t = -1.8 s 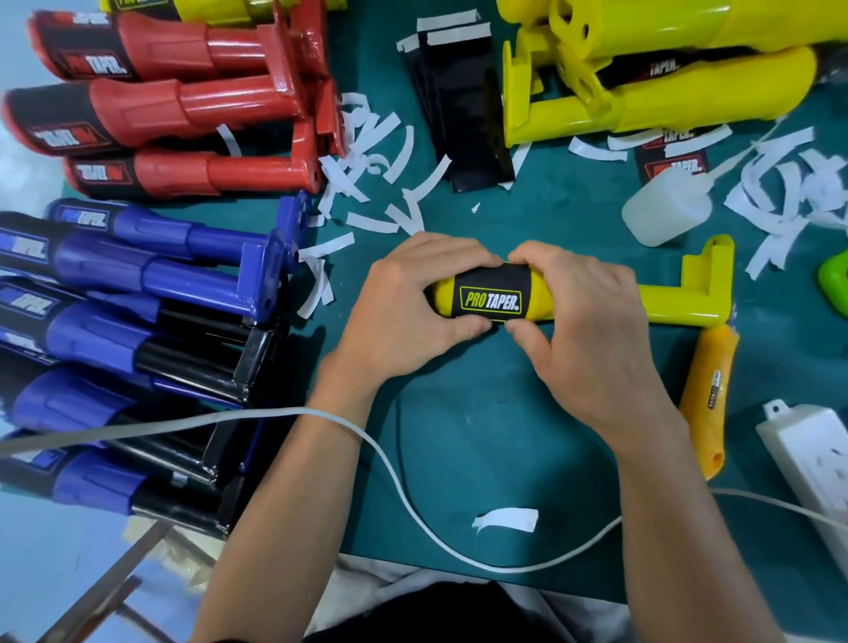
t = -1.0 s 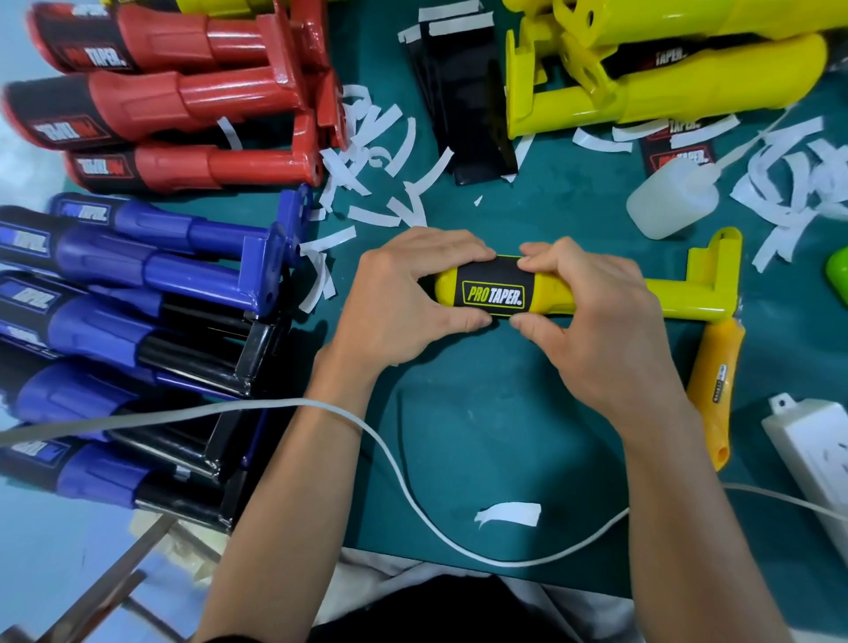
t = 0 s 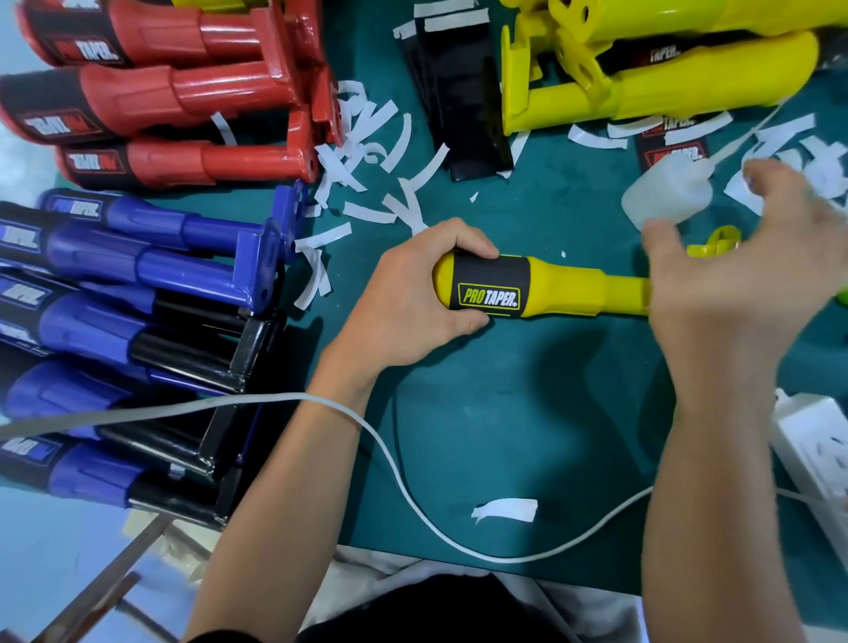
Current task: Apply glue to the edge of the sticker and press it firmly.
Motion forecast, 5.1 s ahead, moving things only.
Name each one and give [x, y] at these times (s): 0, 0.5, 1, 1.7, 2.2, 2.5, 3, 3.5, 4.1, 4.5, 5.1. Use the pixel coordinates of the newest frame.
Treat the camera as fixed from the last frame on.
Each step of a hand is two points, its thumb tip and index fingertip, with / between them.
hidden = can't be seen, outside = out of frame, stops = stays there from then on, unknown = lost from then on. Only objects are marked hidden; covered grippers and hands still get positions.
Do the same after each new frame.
yellow tool with ProTaper sticker: [576, 289] [571, 285] [576, 286] [579, 288] [580, 291] [572, 289] [566, 285] [573, 291] [572, 293] [564, 293] [557, 293]
white glue bottle: [668, 192] [649, 231] [664, 244] [669, 242] [687, 252] [675, 286] [659, 292] [625, 227] [601, 242] stops
left hand: [483, 322]/[489, 256] [489, 315]/[489, 250] [487, 309]/[488, 260] [477, 305]/[485, 260] [483, 316]/[491, 244] [495, 310]/[492, 252] [499, 295]/[491, 249] [495, 315]/[501, 256] [494, 307]/[507, 257] [493, 318]/[501, 262] [482, 312]/[476, 241]
right hand: [665, 213]/[732, 180] [629, 247]/[666, 216] [637, 258]/[645, 222] [643, 253]/[651, 217] [651, 267]/[676, 227] [644, 293]/[666, 257] [631, 290]/[644, 258] [613, 240]/[647, 221] [620, 253]/[653, 216] [525, 307]/[523, 264] [525, 305]/[528, 272]

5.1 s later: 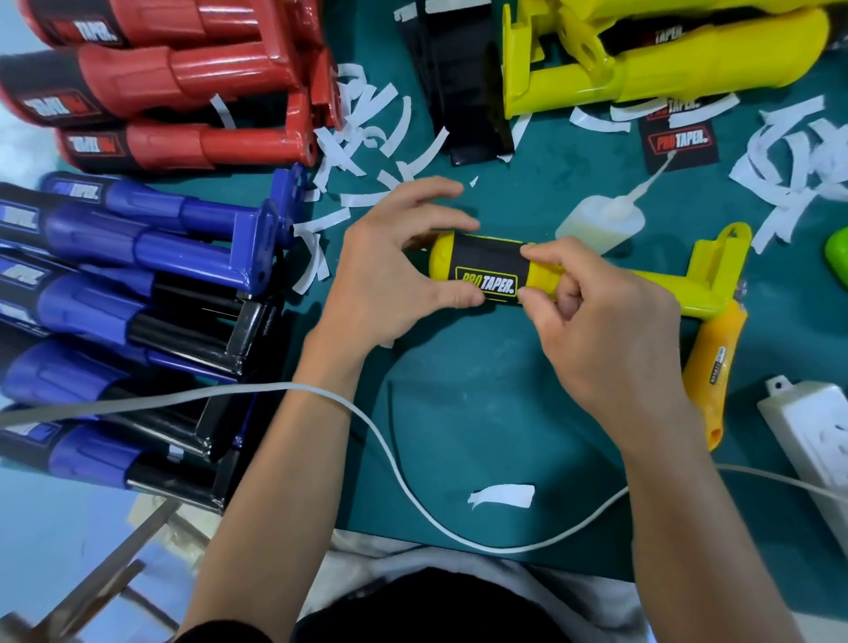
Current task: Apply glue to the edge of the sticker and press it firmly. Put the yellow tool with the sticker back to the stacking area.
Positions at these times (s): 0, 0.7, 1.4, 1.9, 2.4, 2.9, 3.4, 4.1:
yellow tool with ProTaper sticker: [556, 276] [552, 274] [553, 269] [550, 270] [568, 274] [555, 291] [235, 244] outside
left hand: [481, 296]/[475, 223] [475, 292]/[451, 236] [479, 271]/[445, 241] [475, 278]/[447, 234] [477, 275]/[456, 187] [468, 318]/[459, 220] [11, 161]/outside outside
right hand: [523, 288]/[527, 255] [512, 295]/[534, 253] [512, 281]/[532, 250] [512, 280]/[536, 240] [579, 295]/[601, 259] [592, 301]/[633, 326] [268, 291]/[360, 338] outside

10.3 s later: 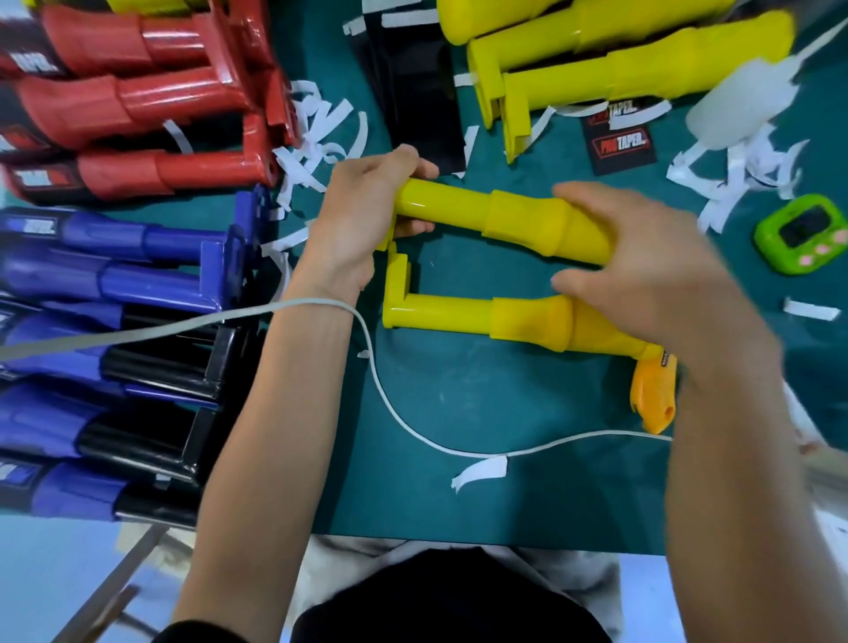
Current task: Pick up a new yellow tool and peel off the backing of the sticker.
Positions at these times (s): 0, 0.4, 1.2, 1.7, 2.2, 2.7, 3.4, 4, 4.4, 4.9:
plain yellow tool: [530, 321] [530, 321] [530, 321] [530, 321] [509, 249] [509, 189] [511, 248] stops
plain yellow tool: [510, 219] [535, 162] [508, 195] [558, 180] [565, 128] stops
black sticker with white backing strip: hidden hidden hidden hidden hidden hidden [422, 61] [533, 224] [516, 248] [521, 310]
left hand: [409, 152]/[434, 183] [415, 137]/[431, 114] [435, 239]/[463, 155] [449, 211]/[457, 177] [374, 149]/[407, 105] [410, 97]/[420, 48] [418, 133]/[417, 86] [485, 249]/[494, 186] [450, 181]/[451, 154] [479, 252]/[480, 218]
right hand: [563, 252]/[569, 165] [584, 219]/[597, 139] [593, 196]/[601, 146] [556, 297]/[565, 230] [528, 285]/[512, 220] [539, 227]/[509, 157] [520, 245]/[547, 199] [640, 191]/[546, 179] [535, 277]/[544, 201] [517, 270]/[493, 252]

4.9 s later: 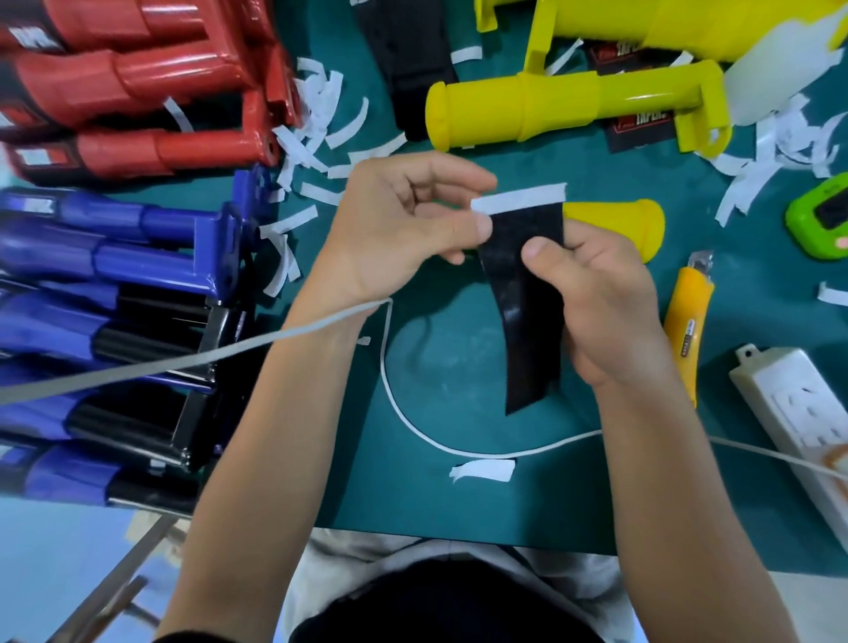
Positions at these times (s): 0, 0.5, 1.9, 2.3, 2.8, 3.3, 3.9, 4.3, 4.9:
black sticker with white backing strip: [527, 292] [581, 247] [532, 332] [529, 336] [522, 343] stops
left hand: [483, 229]/[484, 192] [537, 345]/[496, 376] [515, 238]/[515, 236] [514, 239]/[511, 245] [497, 240]/[494, 261] [496, 252]/[490, 268] [494, 255]/[496, 262] [494, 256]/[498, 267] [506, 260]/[511, 262]
right hand: [524, 249]/[499, 231] [587, 216]/[577, 198] [534, 258]/[528, 257] [534, 260]/[514, 266] [528, 265]/[508, 269] [527, 264]/[510, 273] [526, 265]/[510, 276] [527, 268]/[508, 269] [527, 265]/[510, 259]

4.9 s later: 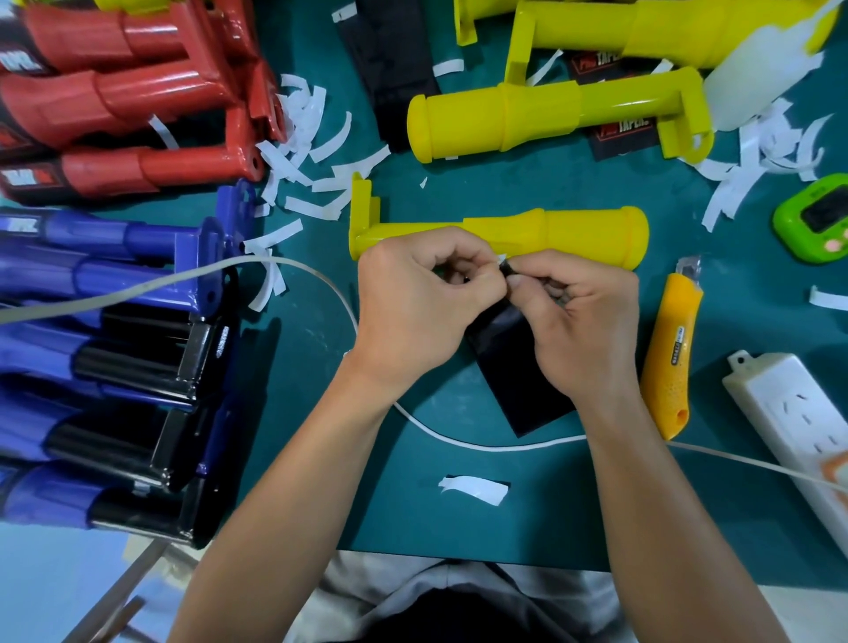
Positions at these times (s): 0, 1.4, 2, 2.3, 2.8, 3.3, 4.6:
black sticker with white backing strip: [510, 351] [522, 352] [511, 323] [520, 351] [525, 359] [503, 354] [519, 361]
orange-yellow utility knife: [672, 347] [672, 347] [672, 347] [673, 296] [614, 292] [533, 311] [610, 268]
left hand: [490, 269]/[494, 271] [511, 261]/[525, 239] [484, 232]/[481, 243] [492, 253]/[472, 287] [485, 278]/[490, 282] [480, 288]/[491, 276] [484, 285]/[493, 256]
right hand: [512, 274]/[494, 269] [537, 255]/[536, 260] [539, 246]/[523, 225] [636, 287]/[670, 299] [602, 314]/[630, 287] [536, 321]/[539, 308] [600, 287]/[620, 252]

